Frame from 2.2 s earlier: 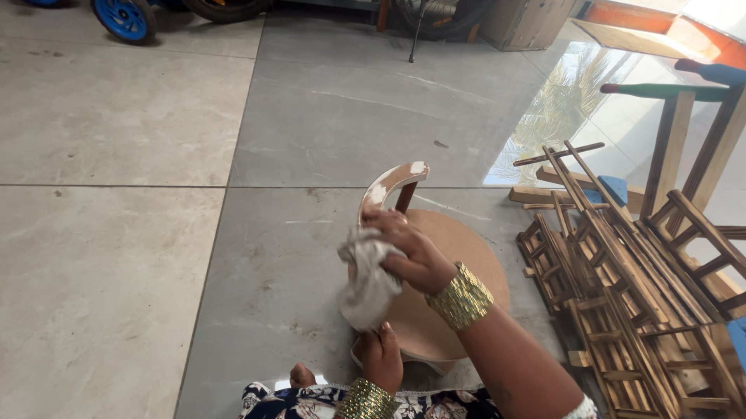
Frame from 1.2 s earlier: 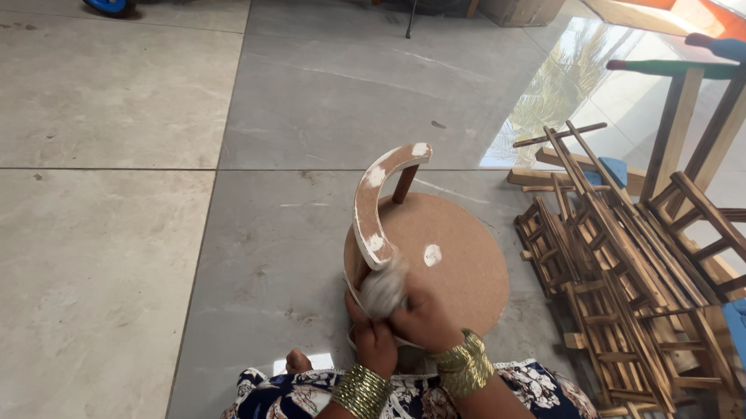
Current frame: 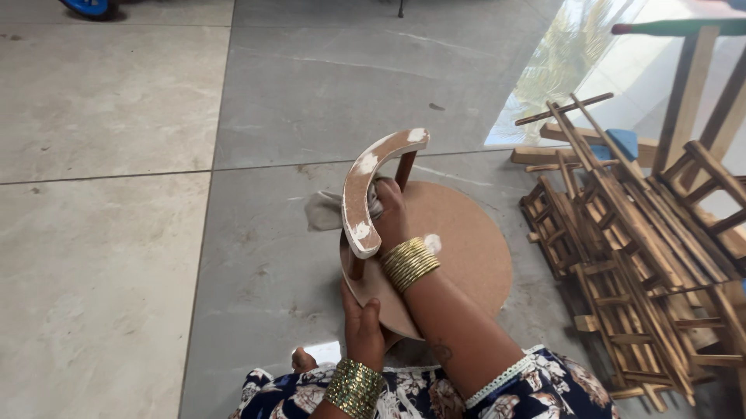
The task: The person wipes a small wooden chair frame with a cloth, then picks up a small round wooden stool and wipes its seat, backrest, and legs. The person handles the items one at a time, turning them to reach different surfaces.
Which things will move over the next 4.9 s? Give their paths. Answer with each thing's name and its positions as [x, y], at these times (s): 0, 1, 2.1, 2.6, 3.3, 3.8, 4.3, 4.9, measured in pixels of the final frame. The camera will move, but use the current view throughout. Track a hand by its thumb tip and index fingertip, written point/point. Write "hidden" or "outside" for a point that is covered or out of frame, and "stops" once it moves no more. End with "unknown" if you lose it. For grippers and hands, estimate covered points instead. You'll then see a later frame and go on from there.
grey-white wiping cloth: [335, 209] [459, 210] [481, 252] [388, 287] [397, 285] [390, 218] [384, 195] [384, 228]
left hand: [373, 301]/[349, 272] [377, 292]/[351, 270] [368, 294]/[342, 271] [353, 294]/[347, 273] [363, 288]/[361, 270] [363, 288]/[361, 270] [373, 288]/[365, 267] [373, 289]/[366, 266]
right hand: [351, 205]/[363, 188] [473, 205]/[482, 180] [504, 276]/[490, 245] [408, 330]/[392, 313] [406, 320]/[392, 288] [377, 237]/[378, 212] [373, 227]/[364, 201] [380, 276]/[367, 246]

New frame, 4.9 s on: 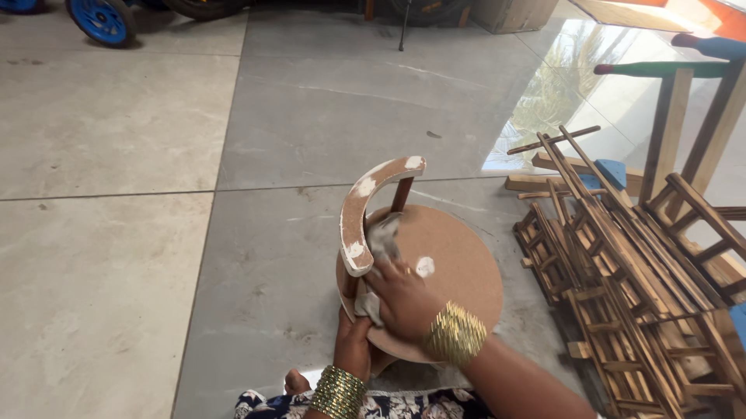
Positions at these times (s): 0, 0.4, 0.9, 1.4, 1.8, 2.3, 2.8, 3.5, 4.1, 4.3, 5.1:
grey-white wiping cloth: [380, 250] [392, 244] [351, 240] [376, 208] [323, 223] [367, 228] [338, 287] [393, 270] [364, 235] [377, 260] [410, 289]
left hand: [368, 312]/[362, 288] [368, 310]/[361, 287] [367, 311]/[356, 286] [369, 312]/[361, 292] [366, 311]/[360, 290] [368, 307]/[359, 283] [351, 306]/[362, 284] [363, 307]/[360, 286] [386, 328]/[348, 294] [380, 322]/[345, 289] [392, 334]/[344, 302]
right hand: [375, 299]/[363, 268] [404, 283]/[398, 248] [344, 223]/[334, 225] [381, 167]/[377, 162] [343, 223]/[332, 219] [336, 290]/[367, 247] [349, 327]/[335, 289] [397, 310]/[380, 272] [349, 269]/[335, 258] [388, 270]/[366, 262] [422, 327]/[403, 301]

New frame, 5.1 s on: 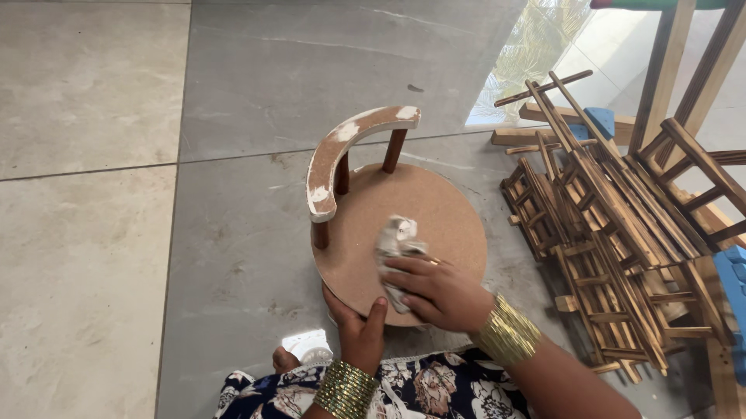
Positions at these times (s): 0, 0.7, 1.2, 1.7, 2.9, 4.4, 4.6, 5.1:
small round wooden stool with curved backrest: [399, 235] [376, 237] [379, 239] [385, 229] [409, 217] [413, 222] [413, 227] [417, 229]
grey-white wiping cloth: [397, 256] [446, 241] [465, 291] [462, 211] [363, 276] [412, 206] [377, 152] [332, 169]
left hand: [381, 302]/[331, 273] [336, 295]/[300, 264] [314, 274]/[288, 246] [330, 278]/[295, 252] [308, 245]/[331, 235] [382, 268]/[360, 246] [382, 271]/[359, 250] [386, 277]/[364, 255]
right hand: [411, 293]/[391, 268] [436, 269]/[430, 250] [467, 293]/[474, 269] [463, 202]/[469, 193] [398, 314]/[382, 281] [385, 238]/[370, 213] [380, 181]/[373, 159] [365, 186]/[363, 175]

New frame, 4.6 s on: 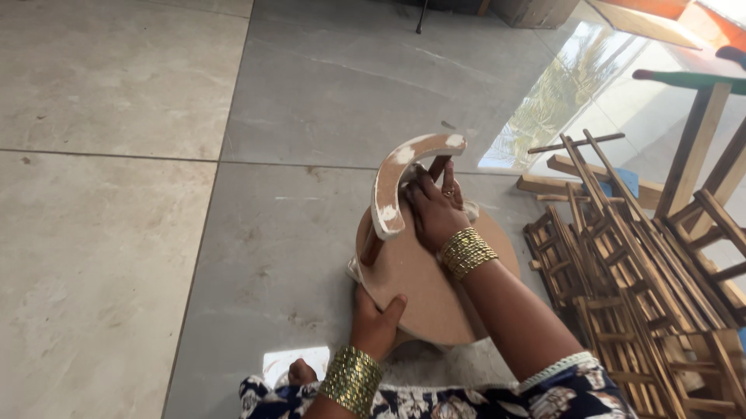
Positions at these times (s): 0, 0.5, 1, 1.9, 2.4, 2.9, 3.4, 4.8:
small round wooden stool with curved backrest: [436, 258] [440, 261] [431, 261] [424, 255] [413, 254] [404, 252] [398, 244] [375, 252]
grey-white wiping cloth: [413, 180] [365, 190] [431, 236] [452, 220] [429, 298] hidden hidden hidden
left hand: [401, 298]/[378, 273] [404, 304]/[383, 279] [391, 302]/[370, 277] [380, 295]/[364, 272] [369, 297]/[352, 276] [372, 317]/[340, 272] [362, 365]/[348, 310] [363, 379]/[355, 329]
right hand: [411, 208]/[407, 186] [394, 211]/[392, 200] [409, 261]/[390, 233] [481, 251]/[462, 229] [465, 342]/[445, 313] [422, 312]/[428, 292] [370, 343]/[364, 328] [404, 293]/[402, 274]

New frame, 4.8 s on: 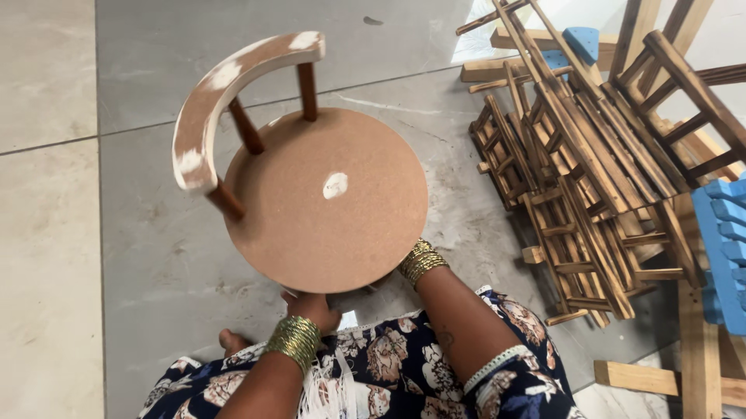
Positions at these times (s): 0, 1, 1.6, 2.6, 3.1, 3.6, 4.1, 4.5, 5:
small round wooden stool with curved backrest: [325, 191] [302, 191] [318, 190] [363, 174] [372, 169] [369, 170] stops
grey-white wiping cloth: hidden hidden hidden [314, 190] [314, 189] [322, 215] [329, 238] [335, 255] hidden
left hand: [338, 315]/[323, 271] [309, 267]/[293, 241] [331, 311]/[314, 276] [313, 209]/[310, 203] [320, 208]/[325, 205] [313, 211]/[315, 202] [298, 214]/[300, 204] [293, 219]/[292, 206] [301, 219]/[301, 206]
right hand: [357, 228]/[353, 208] [369, 235]/[371, 215] [357, 224]/[362, 205] [306, 219]/[312, 206] [322, 271]/[325, 241] [305, 251]/[304, 226] [297, 248]/[294, 223] [362, 280]/[353, 274] [349, 289]/[337, 279]

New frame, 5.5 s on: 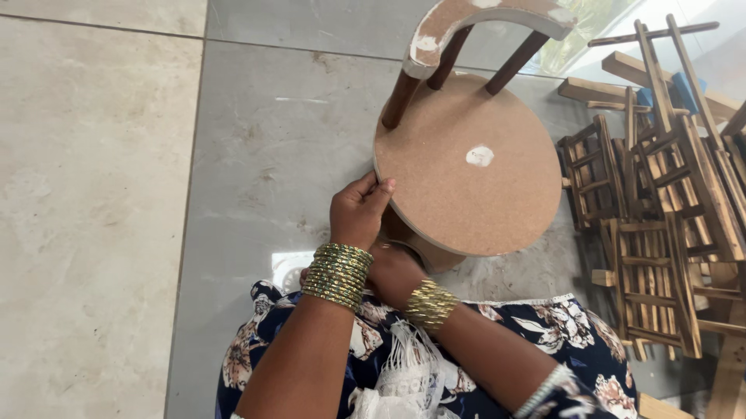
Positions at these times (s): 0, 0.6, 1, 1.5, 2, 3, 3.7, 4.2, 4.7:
small round wooden stool with curved backrest: [469, 157] [472, 159] [478, 166] [471, 165] [443, 161] [358, 158] [340, 156] [340, 158] [357, 170]
grey-white wiping cloth: hidden [368, 152] [358, 192] [354, 188] hidden hidden hidden [437, 197] hidden
left hand: [391, 184]/[388, 173] [395, 185]/[394, 172] [399, 188]/[399, 174] [388, 188]/[389, 174] [338, 183]/[356, 185] [401, 248]/[381, 224] [373, 219]/[356, 207] [374, 220]/[360, 208] [388, 225]/[376, 213]
right hand: [366, 276]/[362, 267] [352, 200]/[352, 189] [363, 196]/[361, 182] [357, 232]/[351, 215] [461, 258]/[446, 243] [397, 244]/[389, 239] [386, 245]/[379, 237] [420, 216]/[422, 198] [409, 200]/[412, 188]

